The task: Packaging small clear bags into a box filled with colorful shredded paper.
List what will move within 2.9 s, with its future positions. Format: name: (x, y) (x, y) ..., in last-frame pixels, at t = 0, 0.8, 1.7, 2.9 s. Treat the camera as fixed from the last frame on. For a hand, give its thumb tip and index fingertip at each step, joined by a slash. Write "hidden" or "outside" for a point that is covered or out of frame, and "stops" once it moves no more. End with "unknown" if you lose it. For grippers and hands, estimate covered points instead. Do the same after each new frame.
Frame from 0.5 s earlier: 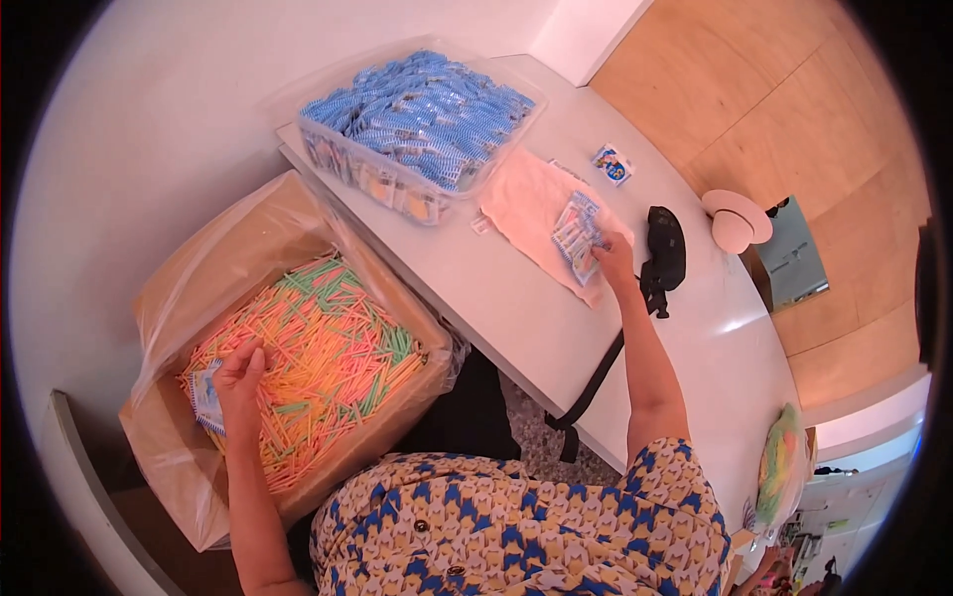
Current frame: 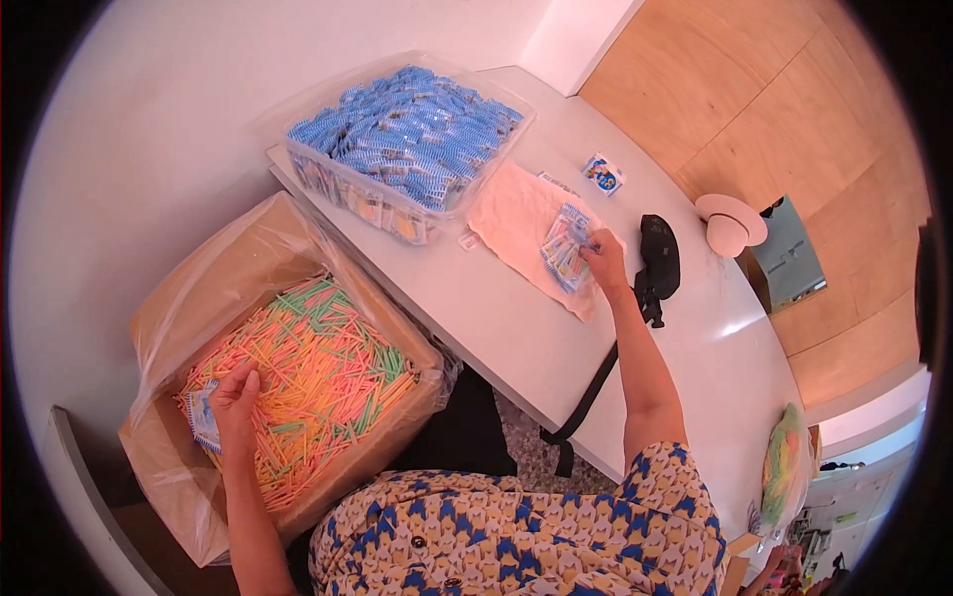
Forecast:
left hand: (252, 374)/(255, 363) (247, 377)/(248, 364) (216, 359)/(212, 347) (188, 364)/(184, 352)
right hand: (582, 253)/(591, 248) (570, 220)/(573, 213) (310, 325)/(309, 321) (291, 358)/(291, 353)

